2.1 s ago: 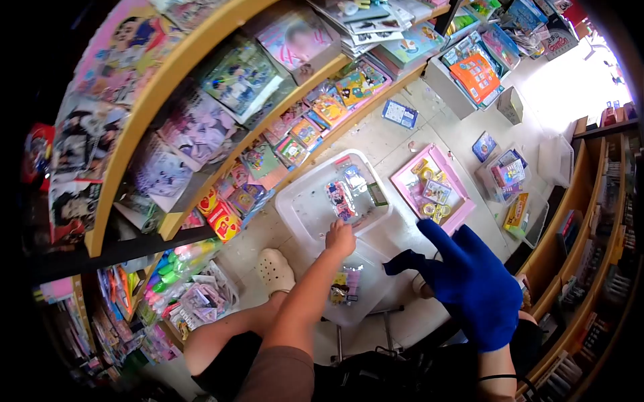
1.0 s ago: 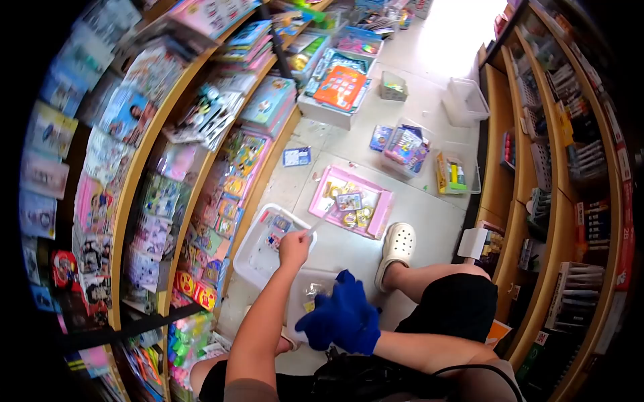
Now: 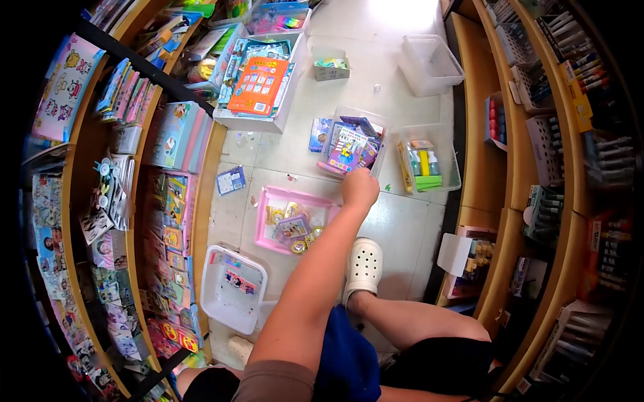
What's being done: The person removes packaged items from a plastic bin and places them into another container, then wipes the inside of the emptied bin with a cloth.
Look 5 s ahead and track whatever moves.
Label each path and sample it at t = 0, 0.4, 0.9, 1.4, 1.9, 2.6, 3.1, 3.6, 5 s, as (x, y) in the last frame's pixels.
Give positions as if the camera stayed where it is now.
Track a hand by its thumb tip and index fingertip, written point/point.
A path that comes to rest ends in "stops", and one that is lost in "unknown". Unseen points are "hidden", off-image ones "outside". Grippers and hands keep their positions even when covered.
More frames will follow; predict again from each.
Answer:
blue cloth: (347, 360) (336, 335) (301, 344) (257, 345) (250, 367) outside (258, 348) (226, 346) (234, 370)
green card pack: hidden hidden hidden (228, 278) (208, 315) outside outside outside (179, 372)
left hand: (370, 176)/(367, 177) (364, 190)/(350, 176) (241, 279)/(240, 281) (240, 272)/(243, 277) (221, 315)/(223, 316) (184, 384)/(187, 372) (210, 368)/(224, 348) (196, 388)/(190, 361) (179, 348)/(181, 330)
right hand: (329, 318)/(332, 314) (313, 320)/(313, 316) (282, 330)/(277, 323) (247, 337)/(239, 329) (231, 361)/(231, 352) outside/(190, 381) (227, 342)/(227, 330) (200, 333)/(199, 333) (213, 373)/(214, 364)

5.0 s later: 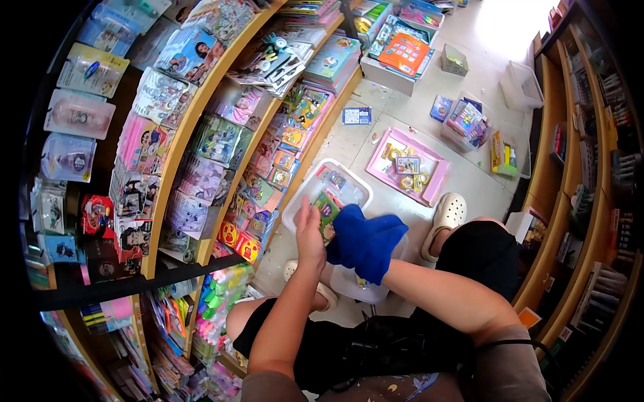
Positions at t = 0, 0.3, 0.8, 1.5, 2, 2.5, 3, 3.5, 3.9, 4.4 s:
blue cloth: (365, 241) (370, 242) (389, 240) (380, 216) (390, 217) (396, 214) (405, 228) (397, 228) (370, 239) (352, 225)
long pink cartoon packet: (331, 201) (331, 201) (331, 201) (331, 201) (331, 201) (334, 202) (320, 213) (300, 185) (314, 187) (275, 213)
left hand: (311, 205)/(309, 196) (331, 226)/(313, 218) (227, 212)/(227, 213) (339, 208)/(326, 217) (334, 215)/(333, 220) (335, 210)/(334, 216) (312, 211)/(311, 213) (299, 204)/(292, 209) (317, 212)/(314, 212) (297, 227)/(302, 231)
right hand: (333, 244)/(343, 233) (353, 253)/(351, 231) (364, 255)/(368, 232) (363, 234)/(363, 205) (368, 235)/(369, 207) (374, 234)/(376, 207) (380, 227)/(384, 201) (370, 217)/(377, 211) (332, 236)/(336, 235) (324, 231)/(324, 222)

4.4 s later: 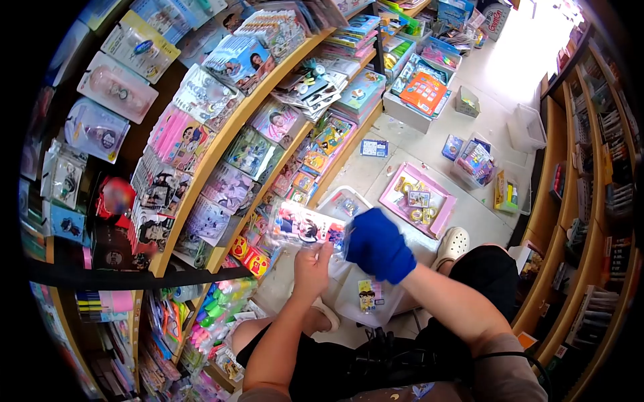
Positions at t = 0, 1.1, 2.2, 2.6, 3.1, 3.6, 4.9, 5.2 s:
blue cloth: (379, 245) (405, 220) (375, 262) (366, 270) (390, 247) (379, 251) (411, 241) (434, 221)
long pink cartoon packet: (310, 228) (304, 232) hidden hidden (366, 276) (339, 262) (384, 252) (367, 251)
left hand: (329, 243)/(331, 248) (331, 249)/(334, 244) (347, 245)/(350, 253) (340, 235)/(367, 232) (362, 260)/(370, 238) (283, 234)/(296, 235) (419, 282)/(407, 223) (371, 258)/(373, 231)
right hand: (352, 249)/(355, 241) (379, 211)/(394, 206) (348, 244)/(346, 230) (348, 269)/(345, 258) (376, 226)/(361, 236) (341, 270)/(332, 237) (401, 221)/(378, 214) (410, 217)/(408, 203)

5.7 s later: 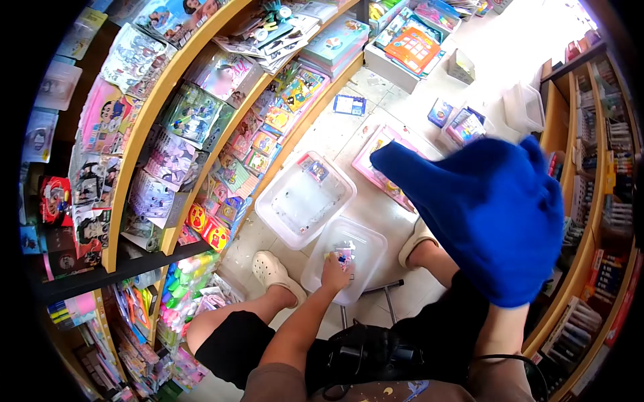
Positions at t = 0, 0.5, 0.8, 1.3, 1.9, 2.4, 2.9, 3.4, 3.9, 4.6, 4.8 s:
blue cloth: (488, 211) (475, 214) (464, 208) (444, 212) (364, 229) (343, 213) (344, 249) (347, 241) (343, 245) (367, 234) (370, 226)
small blue card pack: (316, 170) (316, 170) (317, 168) (303, 172) (350, 252) (325, 232) (314, 243) (303, 253) (305, 255) (247, 240) (231, 222)
left hand: (348, 266)/(332, 252) (322, 182)/(314, 169) (319, 176)/(309, 166) (310, 178)/(304, 162) (370, 268)/(361, 226) (323, 238)/(304, 199) (328, 246)/(292, 206) (293, 239)/(300, 217) (298, 248)/(297, 237) (241, 237)/(239, 233) (227, 228)/(226, 223)
right hand: (456, 228)/(454, 215) (449, 225)/(447, 218) (444, 222)/(441, 217) (433, 212)/(427, 203) (354, 198)/(335, 194) (321, 221)/(315, 189) (307, 241)/(296, 213) (313, 241)/(320, 244) (306, 247)/(306, 238) (339, 214)/(346, 224) (348, 201)/(339, 200)

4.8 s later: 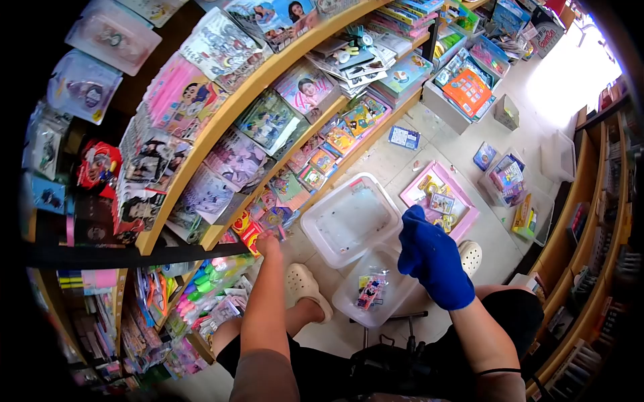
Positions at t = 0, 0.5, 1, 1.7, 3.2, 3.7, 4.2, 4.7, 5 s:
blue cloth: (434, 256) (431, 248) (441, 225) (442, 230) (419, 253) (414, 284) (437, 272) (434, 247) (440, 259)
small pink card pack: (359, 187) (359, 187) (359, 187) (361, 192) (389, 263) (377, 272) (294, 190) hidden hidden
left hand: (270, 236)/(270, 231) (301, 213)/(300, 207) (350, 178)/(358, 185) (357, 190)/(356, 190) (392, 263)/(374, 231) (383, 274)/(372, 248) (289, 186)/(279, 179) (289, 171)/(281, 169) (312, 239)/(301, 238)
right hand: (420, 232)/(409, 230) (430, 223)/(415, 220) (445, 210)/(434, 211) (443, 221)/(436, 216) (388, 268)/(386, 241) (392, 274)/(390, 268) (414, 278)/(417, 250) (416, 256)/(418, 230) (423, 274)/(423, 248)

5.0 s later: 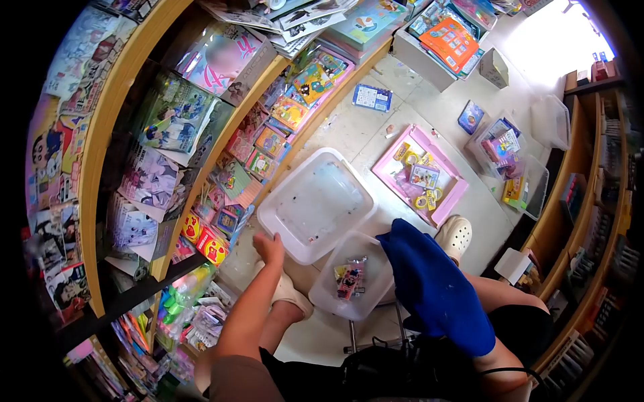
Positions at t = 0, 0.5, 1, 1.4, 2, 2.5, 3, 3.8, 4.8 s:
white translucent plastic bin: (316, 205) (322, 197) (328, 201) (318, 197) (317, 194) (314, 191) (317, 190) (460, 100) (549, 131)
blue cloth: (436, 285) (444, 311) (423, 341) (422, 340) (421, 339) (426, 335) (426, 333) (451, 340) (451, 335)
left hand: (274, 234)/(262, 234) (293, 237)/(289, 233) (296, 248)/(288, 240) (289, 243)/(282, 236) (288, 241)/(282, 235) (285, 238)/(277, 231) (285, 235)/(277, 226) (438, 143)/(431, 141) (550, 163)/(551, 163)
right hand: (413, 308)/(412, 270) (421, 312)/(422, 288) (404, 345)/(410, 323) (410, 339)/(419, 320) (408, 338)/(416, 322) (414, 329)/(421, 317) (414, 328)/(420, 318) (428, 358)/(432, 351) (423, 369)/(424, 361)

